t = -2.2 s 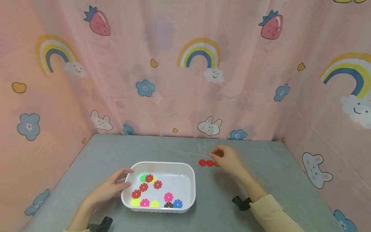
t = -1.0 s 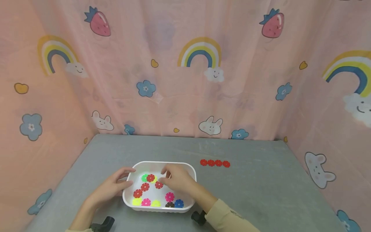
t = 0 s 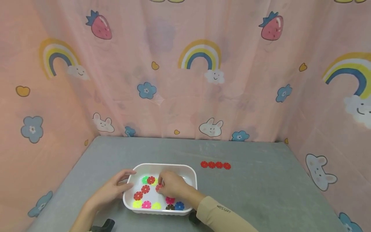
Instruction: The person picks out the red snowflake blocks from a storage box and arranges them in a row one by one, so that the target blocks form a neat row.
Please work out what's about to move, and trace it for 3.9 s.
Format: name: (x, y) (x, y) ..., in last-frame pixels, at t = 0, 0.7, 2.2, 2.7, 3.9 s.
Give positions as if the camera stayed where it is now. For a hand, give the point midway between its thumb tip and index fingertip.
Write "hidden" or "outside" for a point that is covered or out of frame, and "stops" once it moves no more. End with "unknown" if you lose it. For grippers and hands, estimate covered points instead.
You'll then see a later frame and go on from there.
red snowflake block: (159, 188) (163, 185) (214, 170) (229, 163) (235, 166)
right hand: (164, 188) (169, 184) (220, 167) (234, 161) (240, 164)

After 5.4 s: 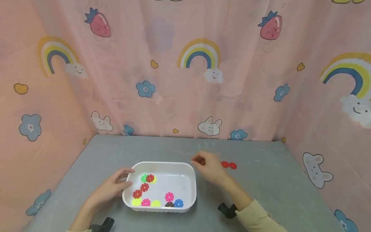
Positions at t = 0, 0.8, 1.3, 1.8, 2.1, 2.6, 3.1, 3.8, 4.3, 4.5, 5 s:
red snowflake block: (144, 187) (144, 187) (144, 187) (146, 186) (146, 189) (148, 190) (153, 185) (176, 178) (201, 172) (210, 171) (232, 162)
right hand: (196, 162) (165, 174) (151, 182) (151, 186) (151, 189) (154, 189) (159, 184) (181, 177) (206, 171) (215, 169) (236, 160)

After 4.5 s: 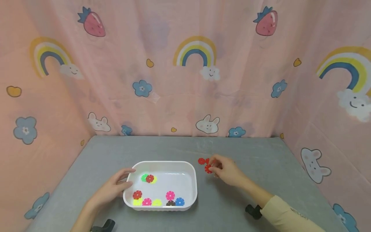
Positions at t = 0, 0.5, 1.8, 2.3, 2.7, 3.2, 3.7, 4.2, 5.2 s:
red snowflake block: (209, 169) (230, 160) (240, 164) stops
right hand: (214, 167) (234, 157) (246, 156) (232, 151) (216, 154) (193, 163) (178, 169) (163, 179) (144, 192)

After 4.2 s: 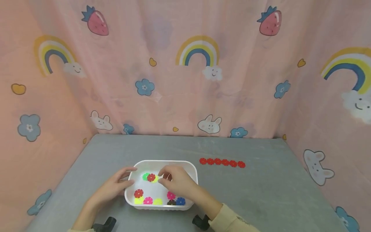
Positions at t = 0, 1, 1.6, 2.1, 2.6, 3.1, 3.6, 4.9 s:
red snowflake block: (139, 193) (138, 193) (138, 193) (140, 194) (140, 192) (152, 186) (170, 183) (237, 162)
right hand: (164, 179) (146, 191) (145, 192) (148, 193) (149, 189) (160, 183) (176, 180) (242, 159)

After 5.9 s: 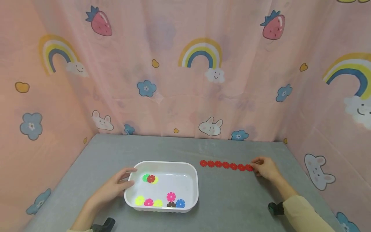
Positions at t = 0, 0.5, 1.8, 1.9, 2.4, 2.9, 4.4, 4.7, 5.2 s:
right hand: (256, 163) (249, 157) (192, 160) (188, 161) (169, 164) (157, 172) (158, 183) (159, 184) (164, 181)

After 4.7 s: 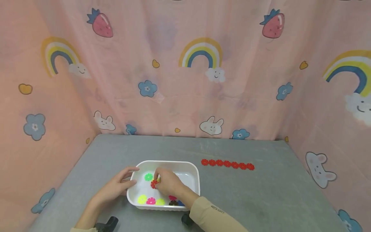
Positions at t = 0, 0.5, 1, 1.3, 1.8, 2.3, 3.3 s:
red snowflake block: (155, 184) (159, 182) (181, 175) (197, 172) (225, 169) (245, 166) (258, 167)
right hand: (161, 183) (166, 181) (188, 173) (204, 171) (231, 169) (251, 164) (265, 164)

